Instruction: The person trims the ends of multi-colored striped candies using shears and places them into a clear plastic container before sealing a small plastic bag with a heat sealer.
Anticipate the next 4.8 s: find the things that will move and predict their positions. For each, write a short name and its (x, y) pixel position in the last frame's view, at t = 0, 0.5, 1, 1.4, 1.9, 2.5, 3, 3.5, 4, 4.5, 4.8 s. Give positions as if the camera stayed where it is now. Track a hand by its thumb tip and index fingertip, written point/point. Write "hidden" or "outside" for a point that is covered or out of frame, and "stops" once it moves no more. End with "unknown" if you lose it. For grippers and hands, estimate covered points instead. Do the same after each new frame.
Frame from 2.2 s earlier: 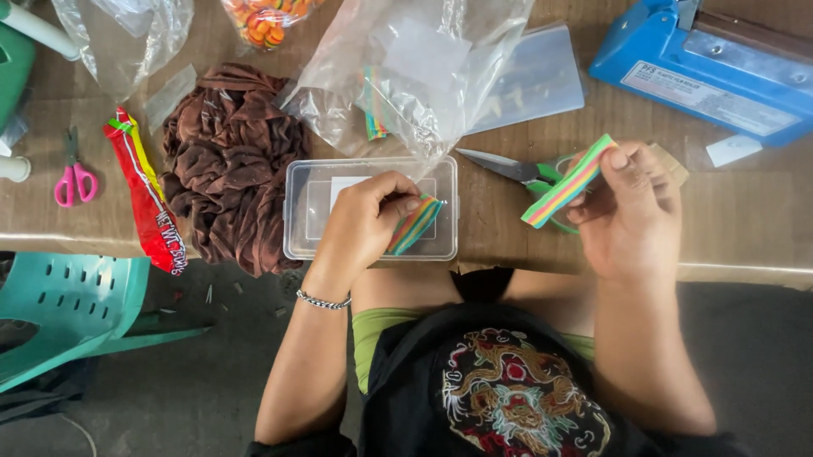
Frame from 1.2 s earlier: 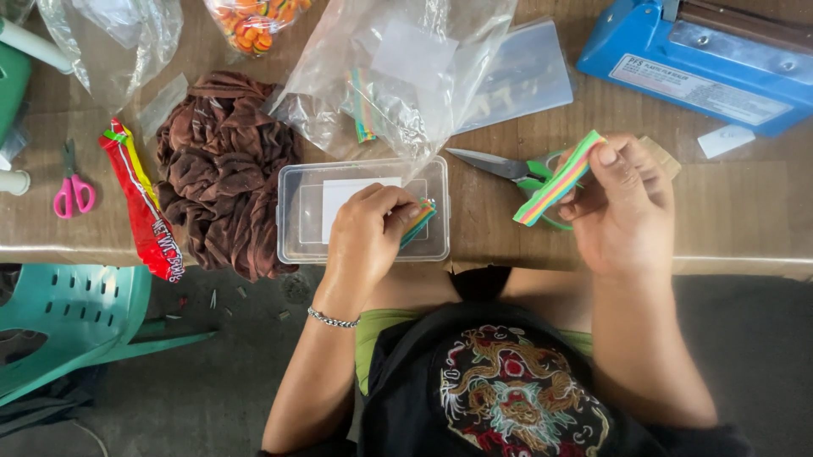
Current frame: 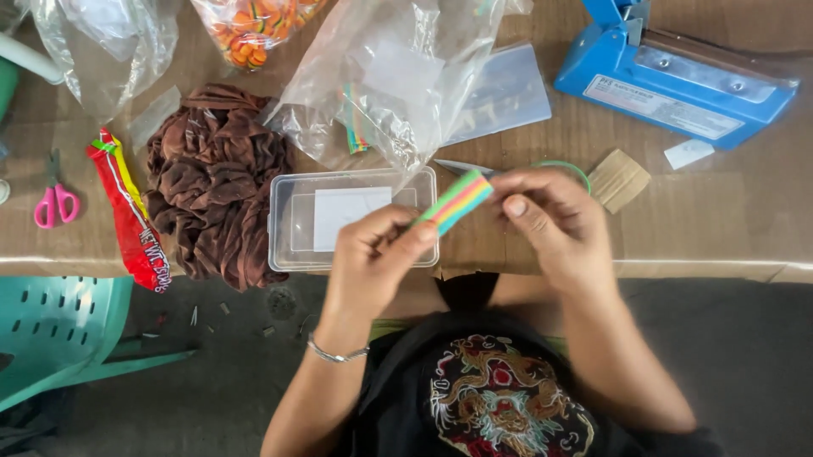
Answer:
green-handled shears: (506, 176) (506, 176) (559, 250) (407, 309) (380, 290) (367, 280) (373, 279) (374, 275) (387, 262) (447, 252) (464, 251)
rainbow striped candy strip: (451, 207) (381, 187) (293, 202) (297, 214) (318, 226) (306, 231) (310, 234) (311, 237) (266, 229) (328, 242) (324, 249)
left hand: (436, 232)/(431, 234) (369, 214)/(372, 216) (298, 226)/(303, 239) (301, 230)/(318, 232) (329, 237)/(333, 242) (322, 240)/(327, 245) (323, 242)/(327, 246) (326, 241)/(333, 244) (286, 227)/(287, 226) (348, 258)/(338, 227) (339, 257)/(328, 240)
right hand: (513, 197)/(506, 180) (541, 212)/(542, 180) (584, 280)/(577, 278) (463, 328)/(451, 316) (418, 310)/(426, 305) (406, 304)/(418, 303) (405, 300)/(420, 302) (401, 295)/(415, 302) (422, 265)/(419, 297) (494, 253)/(469, 288) (507, 257)/(478, 289)

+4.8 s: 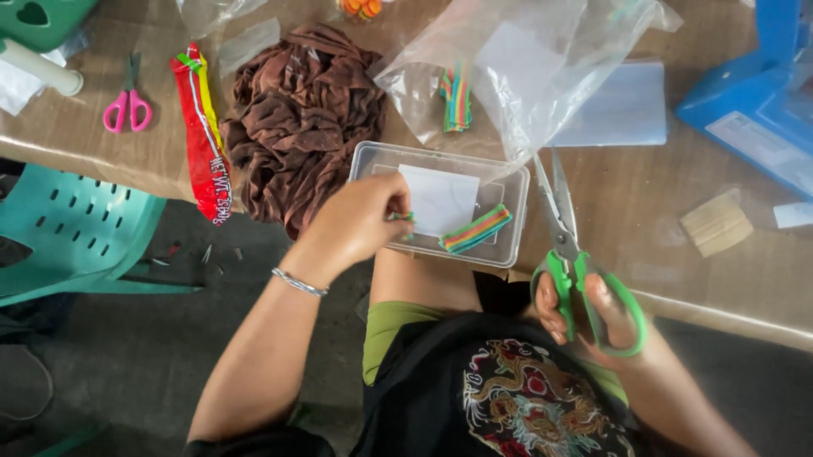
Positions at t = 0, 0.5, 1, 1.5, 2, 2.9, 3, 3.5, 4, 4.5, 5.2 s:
green-handled shears: (570, 256) (590, 260) (599, 272) (570, 285) (544, 297) (576, 181) (580, 176) (597, 179) (624, 190) (650, 225) (667, 216)
rainbow striped candy strip: (404, 220) (389, 192) (374, 164) stops
rainbow striped candy strip: (476, 228) (476, 228) (486, 227) (484, 206) (496, 195) (507, 226) (504, 226) (509, 226) (517, 237) (530, 249) (539, 250)
left hand: (409, 231)/(402, 211) (417, 202)/(409, 174) (466, 246)/(466, 226) (471, 224)/(466, 220) (472, 203)/(476, 194) (486, 225)/(494, 214) (481, 221)/(487, 211) (484, 218)/(488, 208) (502, 239)/(510, 226) (501, 252)/(504, 245) (501, 254)/(512, 243)
right hand: (593, 272)/(545, 297) (608, 279)/(558, 298) (608, 305)/(569, 312) (568, 314)/(547, 318) (551, 316)/(522, 335) (535, 231)/(533, 215) (533, 226)/(530, 215) (537, 228)/(537, 220) (538, 236)/(548, 225) (549, 248)/(564, 222) (550, 239)/(561, 214)

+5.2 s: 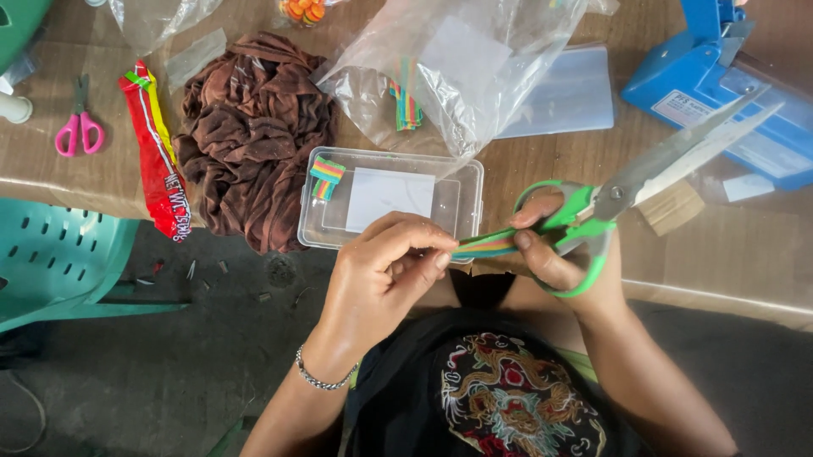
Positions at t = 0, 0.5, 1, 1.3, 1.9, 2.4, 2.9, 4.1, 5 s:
green-handled shears: (610, 201) (614, 204) (531, 214) (473, 279) (457, 263) (454, 265) (453, 265) (544, 256) (538, 260)
rainbow striped candy strip: (484, 245) (483, 246) (409, 178) (416, 166) (414, 194) (419, 204) (415, 207) (417, 233) (404, 224)
left hand: (443, 252)/(452, 240) (464, 254)/(465, 239) (397, 192)/(399, 185) (404, 178)/(404, 174) (407, 203)/(408, 200) (409, 213)/(410, 214) (404, 217)/(406, 218) (418, 245)/(428, 191) (327, 166)/(317, 156)
right hand: (502, 231)/(512, 206) (506, 228)/(514, 205) (513, 239)/(490, 253) (467, 295)/(461, 323) (450, 292)/(457, 314) (439, 293)/(457, 302) (443, 294)/(463, 321) (541, 277)/(511, 303) (542, 285)/(515, 306)

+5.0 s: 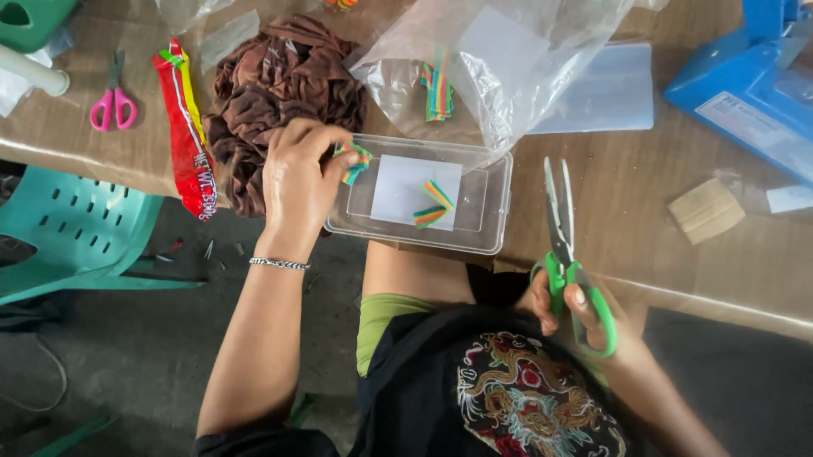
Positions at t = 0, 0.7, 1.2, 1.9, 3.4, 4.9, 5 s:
green-handled shears: (567, 260) (582, 264) (585, 262) (587, 267) (594, 276) (623, 276) (619, 277)
rainbow striped candy strip: (429, 216) (440, 224) (442, 220) (318, 185) (333, 158) (347, 161) (347, 161)
left hand: (356, 152)/(347, 142) (423, 213)/(435, 201) (435, 230)/(434, 205) (316, 197)/(306, 183) (328, 162)/(319, 149) (449, 124)/(430, 106) (448, 114)/(435, 111)
right hand: (570, 286)/(538, 306) (584, 292)/(548, 310) (586, 285)/(551, 303) (593, 286)/(551, 303) (602, 304)/(561, 319) (627, 308)/(589, 318) (624, 313)/(586, 320)

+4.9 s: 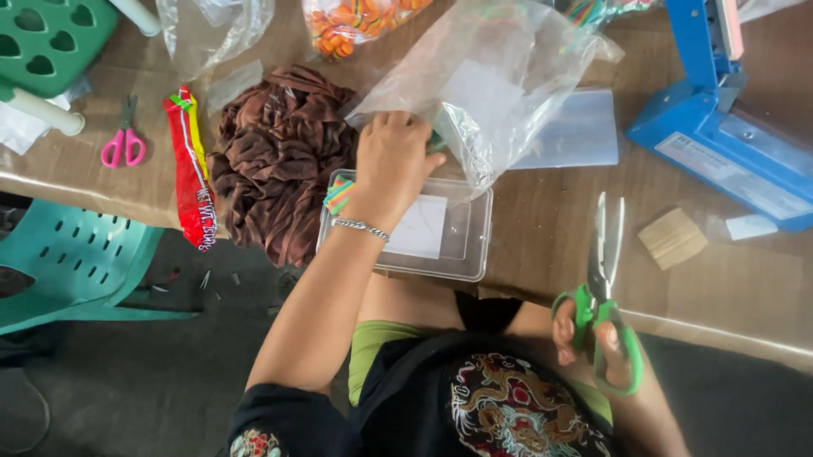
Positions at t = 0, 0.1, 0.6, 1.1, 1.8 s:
green-handled shears: (600, 296) (596, 297) (513, 311) (495, 302) (493, 304)
rainbow striped candy strip: (434, 140) (438, 137) (435, 202) (465, 234) (457, 244)
left hand: (436, 157)/(419, 141) (435, 149)/(423, 146) (424, 207)/(433, 214) (451, 246)/(457, 248) (449, 254)/(450, 261)
right hand: (604, 326)/(571, 337) (600, 330)/(568, 339) (521, 342)/(498, 349) (503, 331)/(497, 354) (491, 331)/(499, 346)

